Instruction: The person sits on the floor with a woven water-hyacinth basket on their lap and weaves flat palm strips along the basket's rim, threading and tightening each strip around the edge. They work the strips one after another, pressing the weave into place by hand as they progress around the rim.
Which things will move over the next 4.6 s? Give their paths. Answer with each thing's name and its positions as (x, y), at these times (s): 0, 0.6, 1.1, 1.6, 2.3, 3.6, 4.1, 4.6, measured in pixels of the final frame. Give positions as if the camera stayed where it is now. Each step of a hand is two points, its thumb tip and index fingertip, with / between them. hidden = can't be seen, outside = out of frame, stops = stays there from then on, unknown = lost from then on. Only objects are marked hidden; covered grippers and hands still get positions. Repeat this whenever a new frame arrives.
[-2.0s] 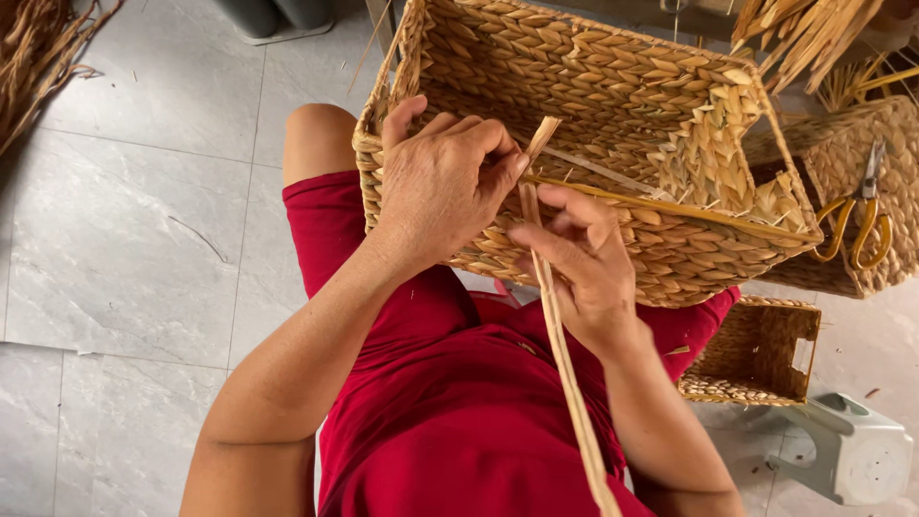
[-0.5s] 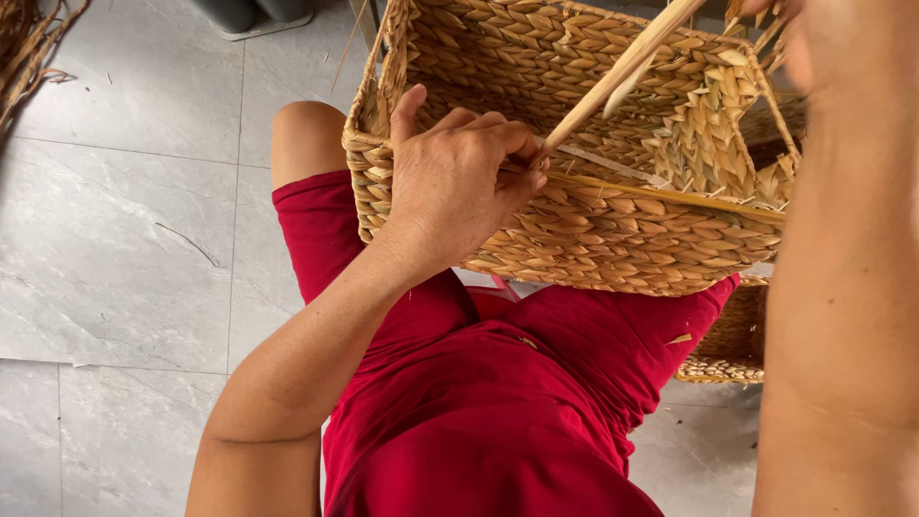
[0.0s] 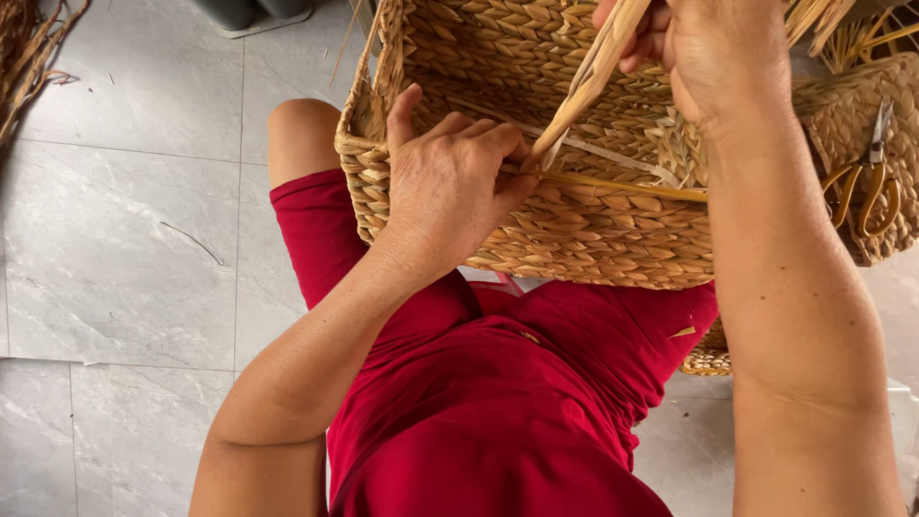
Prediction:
large woven water-hyacinth basket: (572, 138) (576, 140) (574, 142) (501, 138) (498, 119) (581, 145) stops
flat pale palm weaving strip: (592, 79) (550, 78) (594, 316) (409, 288) (403, 254) (567, 86) (555, 101) (550, 110)
left hand: (536, 176)/(524, 160) (514, 158)/(509, 152) (512, 148)/(498, 158) (422, 140)/(408, 133) (404, 137)/(405, 139) (514, 177)/(505, 156) (518, 178)/(513, 158) (522, 151)/(511, 155)
right hand: outside (588, 122)/(591, 92) (614, 315)/(612, 300) (468, 231)/(459, 206) (442, 314)/(427, 305) unknown

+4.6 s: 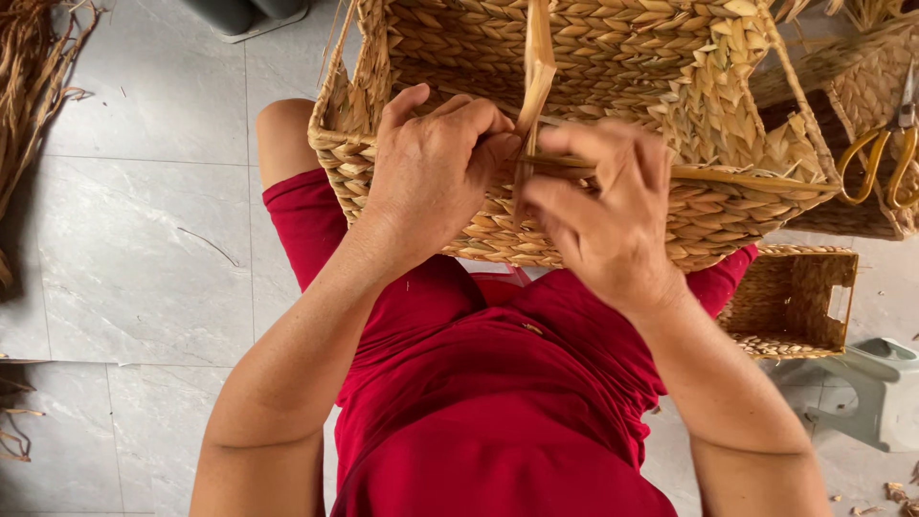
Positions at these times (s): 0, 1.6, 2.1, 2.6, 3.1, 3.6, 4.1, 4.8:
flat pale palm weaving strip: (536, 93) (548, 36) (610, 49) (591, 68) (574, 72) (560, 71) (533, 152) (610, 302)
left hand: (510, 138)/(500, 142) (534, 154)/(521, 154) (545, 163)/(535, 147) (532, 175)/(523, 160) (529, 175)/(514, 149) (528, 143)/(516, 141) (516, 140)/(500, 143) (520, 131)/(502, 136)

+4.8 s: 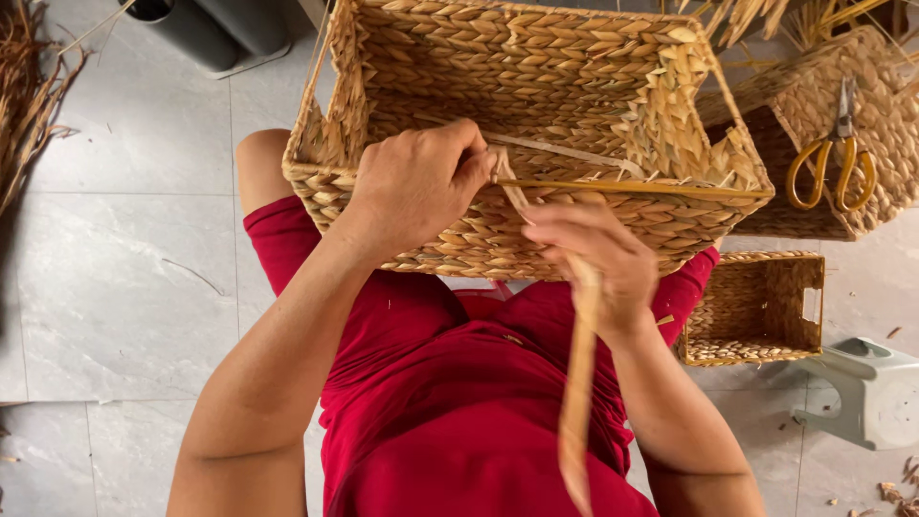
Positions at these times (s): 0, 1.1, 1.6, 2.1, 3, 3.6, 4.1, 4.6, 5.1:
flat pale palm weaving strip: (583, 309) (510, 57) (556, 85) (533, 103) (508, 113) (526, 331) (676, 310) (559, 96) (576, 112)
left hand: (490, 152)/(474, 157) (490, 195)/(482, 174) (497, 192)/(490, 183) (500, 192)/(487, 172) (499, 171)/(482, 172) (508, 165)/(486, 173) (504, 190)/(510, 176) (504, 196)/(502, 175) (521, 194)/(511, 172)

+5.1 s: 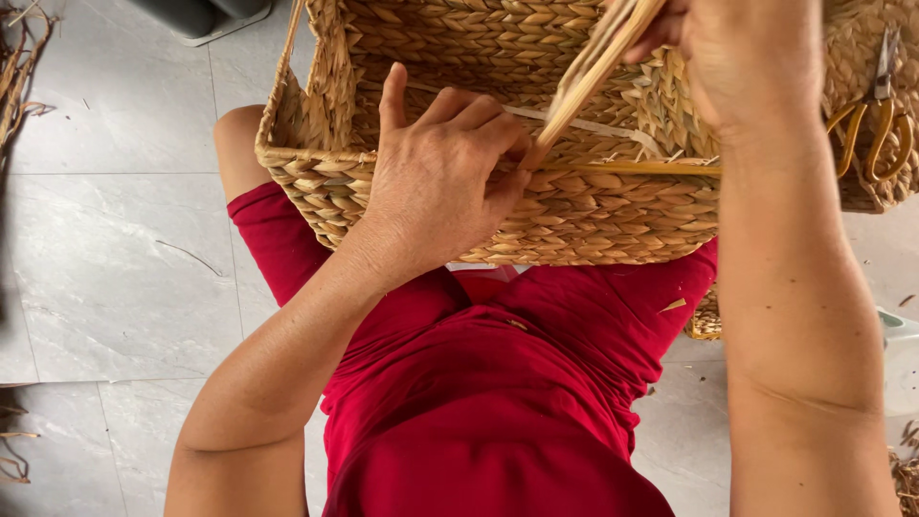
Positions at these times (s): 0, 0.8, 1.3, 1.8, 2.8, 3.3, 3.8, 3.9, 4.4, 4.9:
flat pale palm weaving strip: (586, 79) (568, 82) (554, 72) (586, 299) (690, 277) (634, 56) (650, 72) (633, 80) (588, 88) (582, 104)
left hand: (524, 172)/(514, 148) (506, 185)/(506, 139) (532, 146)/(513, 142) (536, 147)/(503, 148) (526, 181)/(538, 166) (559, 156)/(543, 149) (564, 168)/(545, 155) (557, 175)/(539, 163) (543, 187)/(526, 152) (538, 171)/(535, 157)

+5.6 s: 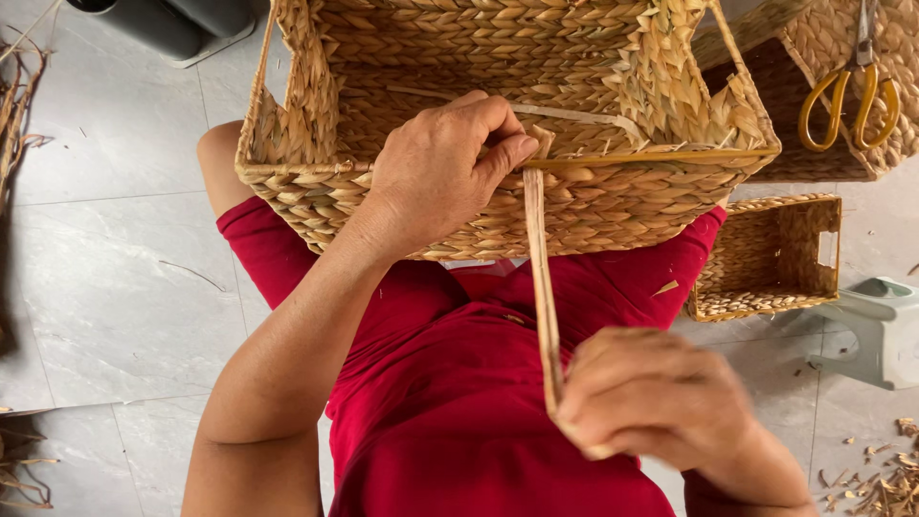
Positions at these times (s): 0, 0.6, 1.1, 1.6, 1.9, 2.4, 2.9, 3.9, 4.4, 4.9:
flat pale palm weaving strip: (544, 294) (672, 289) (568, 64) (574, 84) (559, 88) (543, 105) (538, 143) (626, 312) (555, 58) (588, 65)
left hand: (532, 144)/(505, 151) (528, 164)/(520, 149) (549, 157)/(525, 149) (530, 177)/(515, 157) (522, 175)/(506, 150) (532, 169)/(513, 145) (534, 147)/(509, 139) (522, 203)/(546, 152) (547, 151)/(527, 155) (556, 162)/(529, 152)
right hand: (584, 421)/(575, 408) (638, 289)/(619, 265) unknown

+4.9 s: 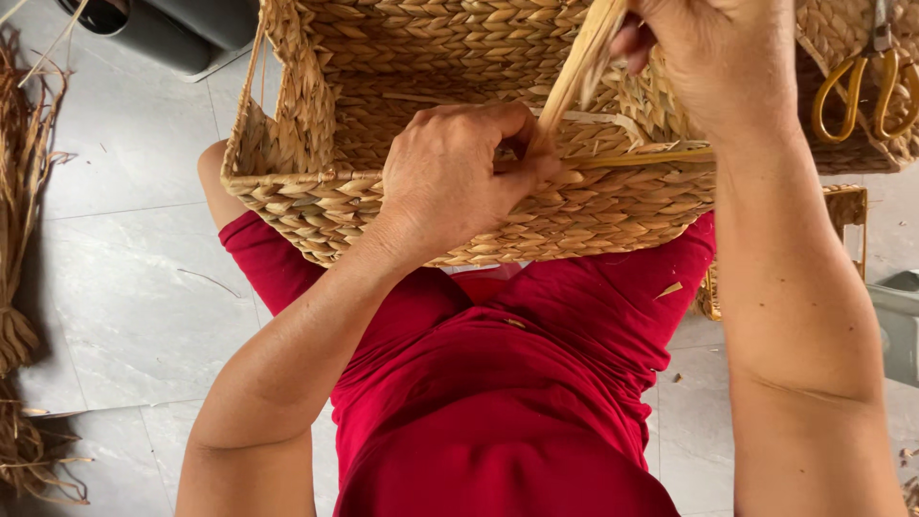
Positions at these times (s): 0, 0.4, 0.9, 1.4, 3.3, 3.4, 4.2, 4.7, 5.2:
flat pale palm weaving strip: (580, 65) (553, 80) (544, 92) (532, 109) (571, 57) (584, 73) (555, 116) (575, 117) (584, 276)
left hand: (551, 164)/(524, 154) (543, 178)/(516, 160) (535, 186)/(512, 160) (526, 166)/(528, 157) (556, 143)/(540, 141) (559, 155)/(546, 142) (541, 185)/(525, 167) (550, 155)/(544, 154) (548, 153)/(532, 162)
right hand: outside (575, 1)/(555, 26) (558, 38)/(540, 55) (593, 134)/(595, 118) unknown

